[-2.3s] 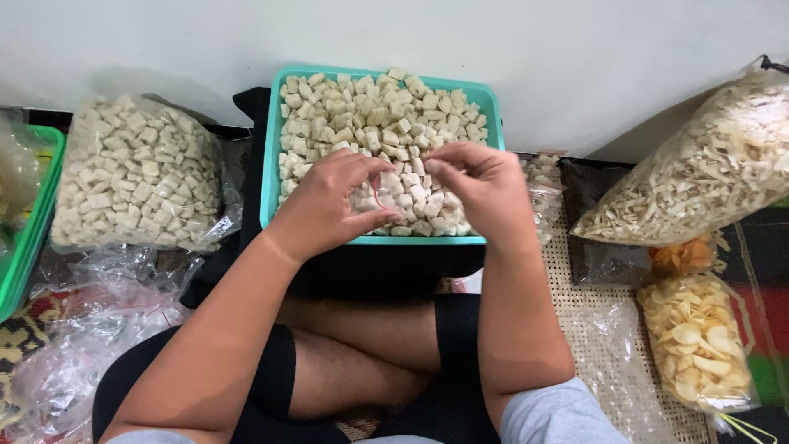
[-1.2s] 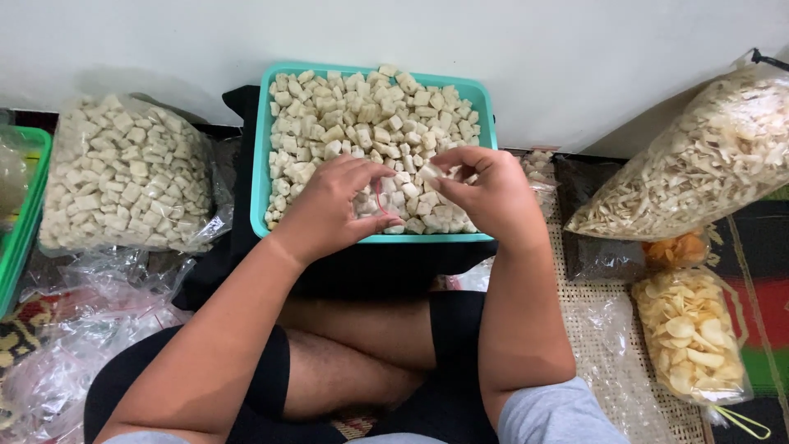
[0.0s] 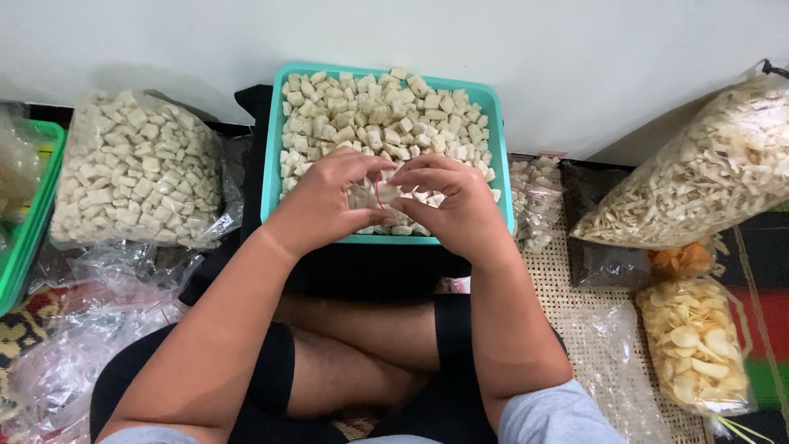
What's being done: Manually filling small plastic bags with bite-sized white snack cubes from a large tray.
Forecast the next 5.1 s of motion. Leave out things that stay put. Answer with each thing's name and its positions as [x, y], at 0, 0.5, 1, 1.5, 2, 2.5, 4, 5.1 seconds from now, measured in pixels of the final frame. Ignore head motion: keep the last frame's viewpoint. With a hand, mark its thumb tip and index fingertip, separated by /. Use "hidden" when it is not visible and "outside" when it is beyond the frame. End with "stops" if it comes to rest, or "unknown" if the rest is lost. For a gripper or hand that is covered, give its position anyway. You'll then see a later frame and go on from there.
small clear zip bag: [366, 197] [367, 196] [368, 196] [367, 196] [354, 179] [337, 168] [371, 192] [381, 202]
left hand: [401, 226]/[393, 168] [394, 217]/[395, 168] [395, 214]/[398, 174] [389, 210]/[400, 176] [370, 198]/[379, 160] [363, 184]/[365, 142] [389, 212]/[390, 171] [374, 184]/[374, 183]
right hand: [395, 203]/[395, 186] [391, 201]/[394, 182] [384, 200]/[386, 193] [397, 196]/[390, 201] [406, 187]/[394, 177] [385, 221]/[385, 212] [397, 174]/[386, 179] [395, 182]/[394, 181]

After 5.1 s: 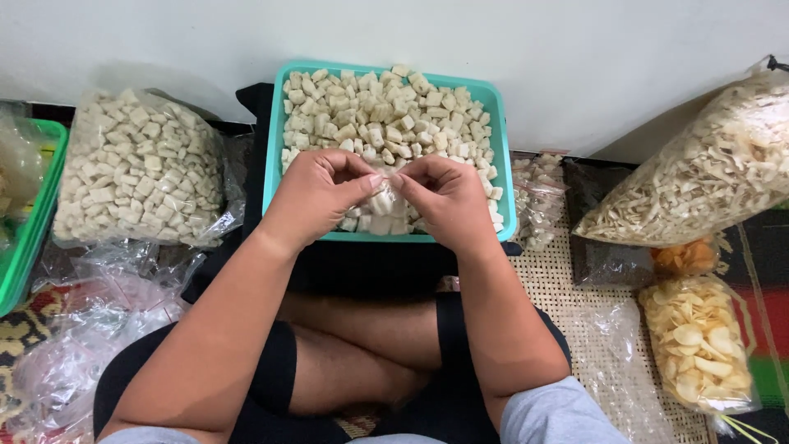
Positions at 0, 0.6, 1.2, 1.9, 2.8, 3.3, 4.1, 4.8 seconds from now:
small clear zip bag: [383, 201] [396, 201] [578, 197] [537, 205] [520, 196] [514, 187] hidden hidden
left hand: [377, 183]/[376, 182] [380, 176]/[381, 172] [568, 170]/[561, 171] [512, 194]/[507, 198] [501, 191]/[498, 190] [494, 187]/[487, 183] [576, 211]/[571, 195] [283, 280]/[287, 269]
right hand: [397, 181]/[396, 180] [411, 174]/[414, 177] [594, 174]/[598, 180] [558, 197]/[554, 197] [536, 198]/[535, 195] [532, 192]/[524, 186] [585, 201]/[582, 194] [296, 283]/[289, 273]

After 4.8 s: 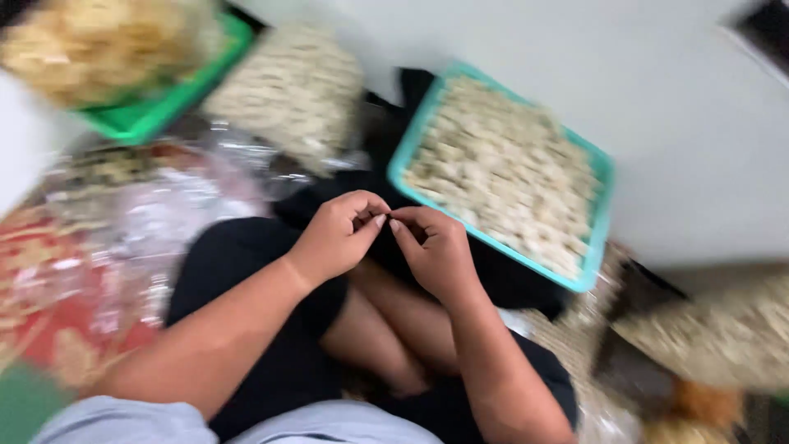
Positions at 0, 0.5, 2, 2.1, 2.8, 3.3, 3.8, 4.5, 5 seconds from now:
small clear zip bag: hidden hidden [408, 217] [454, 213] [558, 196] [522, 196] [517, 205] [505, 189] [487, 161]
left hand: [380, 222]/[387, 215] [172, 246]/[171, 233] [409, 191]/[415, 191] [462, 192]/[464, 192] [563, 206]/[546, 195] [532, 221]/[536, 173] [528, 228]/[526, 194] [518, 210]/[515, 188] [505, 183]/[500, 164]
right hand: [394, 225]/[392, 216] [235, 214]/[227, 208] [418, 208]/[421, 199] [462, 214]/[466, 206] [588, 204]/[597, 194] [554, 228]/[528, 210] [547, 236]/[519, 219] [556, 215]/[538, 203] [533, 215]/[528, 202]

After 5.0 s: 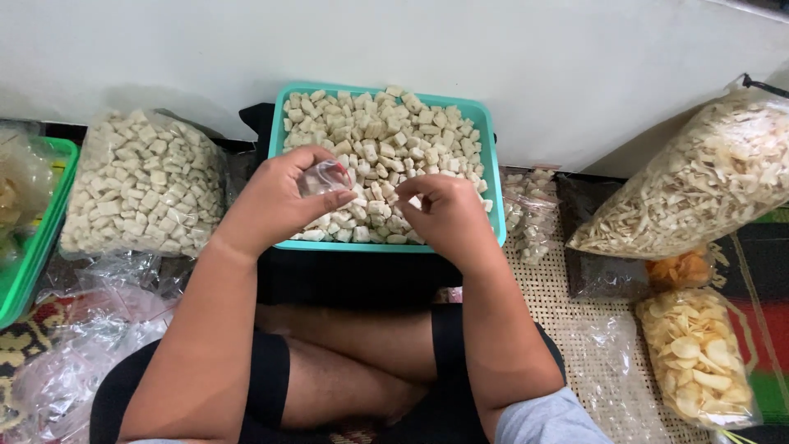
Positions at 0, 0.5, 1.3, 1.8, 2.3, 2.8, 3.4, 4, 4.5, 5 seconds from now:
small clear zip bag: [323, 180] [335, 192] [358, 207] [357, 205] [361, 211] [340, 191] [348, 202] [345, 195] [365, 208] [368, 215]
white snack cube: hidden hidden hidden hidden hidden hidden hidden [396, 200] [374, 203] hidden
left hand: [351, 197]/[342, 175] [359, 210]/[352, 184] [383, 226]/[377, 195] [384, 223]/[376, 195] [386, 227]/[377, 202] [364, 209]/[353, 180] [378, 229]/[367, 188] [374, 212]/[362, 178] [396, 225]/[381, 191] [394, 234]/[387, 197]
right hand: [409, 207]/[398, 197] [381, 214]/[382, 201] [386, 211]/[372, 207] [395, 203]/[362, 209] [383, 214]/[357, 225] [377, 227]/[374, 218] [372, 235]/[377, 232] [402, 204]/[400, 192] [383, 206]/[382, 196] [365, 222]/[369, 221]

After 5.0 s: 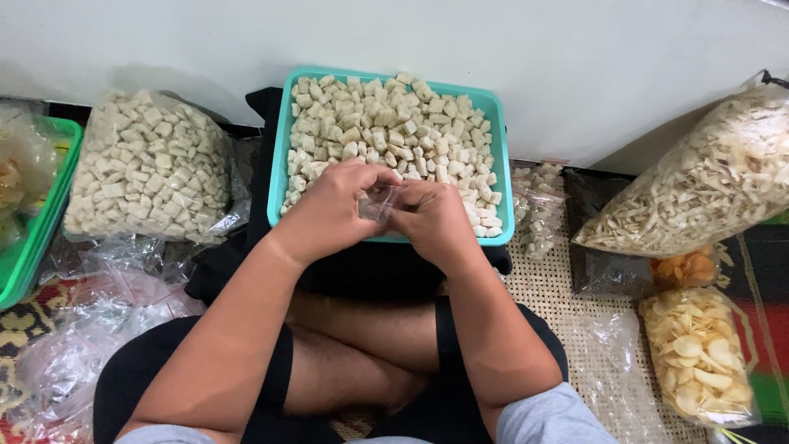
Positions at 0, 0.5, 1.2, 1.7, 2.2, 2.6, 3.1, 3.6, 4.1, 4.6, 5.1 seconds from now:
small clear zip bag: [376, 205] [378, 191] [376, 191] [378, 198] [372, 193] [359, 188] [323, 163] [317, 164] [337, 174] [372, 199] [369, 208]
left hand: [402, 225]/[396, 187] [372, 191]/[372, 173] [382, 192]/[381, 173] [378, 197]/[377, 189] [367, 189]/[369, 168] [384, 220]/[387, 155] [356, 192]/[340, 139] [354, 200]/[339, 135] [364, 201]/[358, 150] [396, 235]/[398, 165] [373, 191]/[378, 179]
right hand: [372, 211]/[376, 210] [386, 189]/[388, 186] [379, 197]/[384, 191] [381, 208]/[380, 211] [398, 201]/[393, 190] [378, 197]/[369, 183] [384, 181]/[380, 169] [339, 223]/[333, 221] [397, 185]/[395, 178] [390, 195]/[388, 184] [387, 197]/[385, 185]

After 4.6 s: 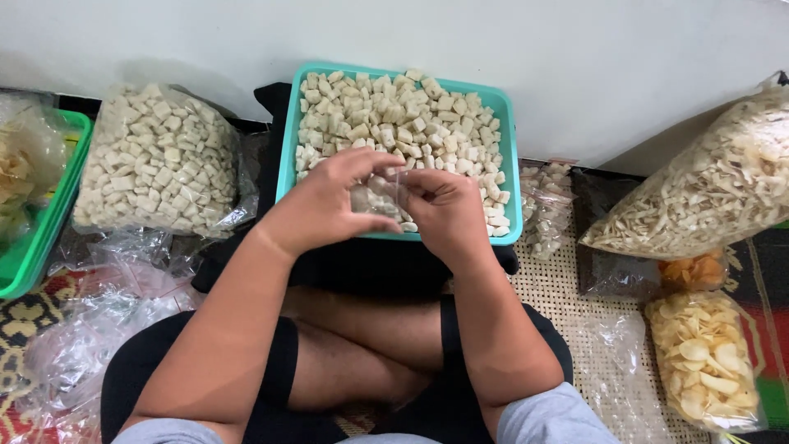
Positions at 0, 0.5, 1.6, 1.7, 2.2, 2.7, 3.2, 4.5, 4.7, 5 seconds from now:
small clear zip bag: [378, 197] [376, 206] [372, 213] [373, 211] [371, 214] [374, 217] [376, 215] [347, 211] [326, 186] [318, 182]
left hand: [402, 235]/[406, 164] [381, 190]/[385, 178] [381, 194]/[384, 172] [383, 191]/[383, 171] [382, 185]/[385, 177] [384, 224]/[392, 188] [367, 212]/[390, 183] [369, 197]/[355, 231] [335, 153]/[348, 185] [330, 145]/[348, 174]
right hand: [397, 194]/[394, 183] [394, 196]/[392, 184] [385, 210]/[380, 199] [388, 208]/[381, 194] [382, 209]/[384, 196] [382, 209]/[382, 201] [388, 205]/[378, 215] [378, 211]/[378, 194] [385, 213]/[377, 202] [376, 220]/[374, 217]

